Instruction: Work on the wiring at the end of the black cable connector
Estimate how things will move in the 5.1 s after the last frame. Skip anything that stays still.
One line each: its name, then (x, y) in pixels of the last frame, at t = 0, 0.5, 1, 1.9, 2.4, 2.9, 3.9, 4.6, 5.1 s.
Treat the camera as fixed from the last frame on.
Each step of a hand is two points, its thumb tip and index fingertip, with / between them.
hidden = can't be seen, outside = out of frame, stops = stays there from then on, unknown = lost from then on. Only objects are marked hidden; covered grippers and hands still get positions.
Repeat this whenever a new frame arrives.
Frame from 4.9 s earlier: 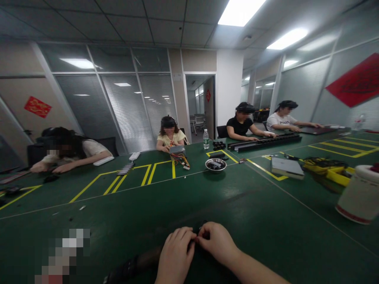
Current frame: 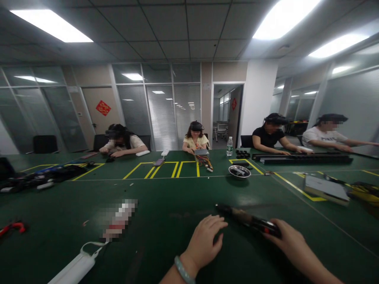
black electric screwdriver with cable: (248, 220) (194, 223) (191, 223) (188, 229) (191, 229) (188, 232) (190, 227) (191, 233) (191, 232)
left hand: (221, 238)/(229, 225) (212, 224)/(211, 213) (213, 230)/(212, 214) (212, 229)/(212, 215) (215, 229)/(219, 220) (211, 226)/(207, 221) (208, 230)/(214, 216) (216, 234)/(222, 230) (218, 234)/(222, 230)
right hand: (269, 234)/(269, 225) (220, 234)/(216, 214) (265, 275)/(252, 256) (225, 228)/(225, 231) (226, 245)/(224, 246) (227, 234)/(228, 237) (228, 234)/(226, 233) (227, 231)/(226, 232) (232, 240)/(231, 239)

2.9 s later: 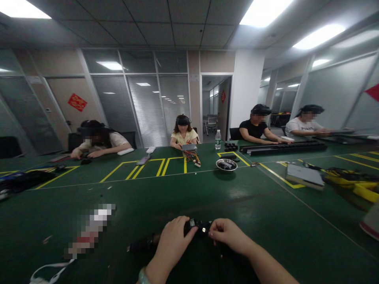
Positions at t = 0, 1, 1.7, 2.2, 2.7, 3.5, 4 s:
left hand: (194, 227)/(190, 222) (191, 231)/(198, 216) (199, 235)/(206, 230) stops
right hand: (210, 234)/(211, 236) (211, 233)/(210, 233) (211, 230)/(210, 231) (216, 238)/(215, 237) (215, 234)/(214, 235) (218, 238)/(216, 237) (219, 238)/(216, 237)

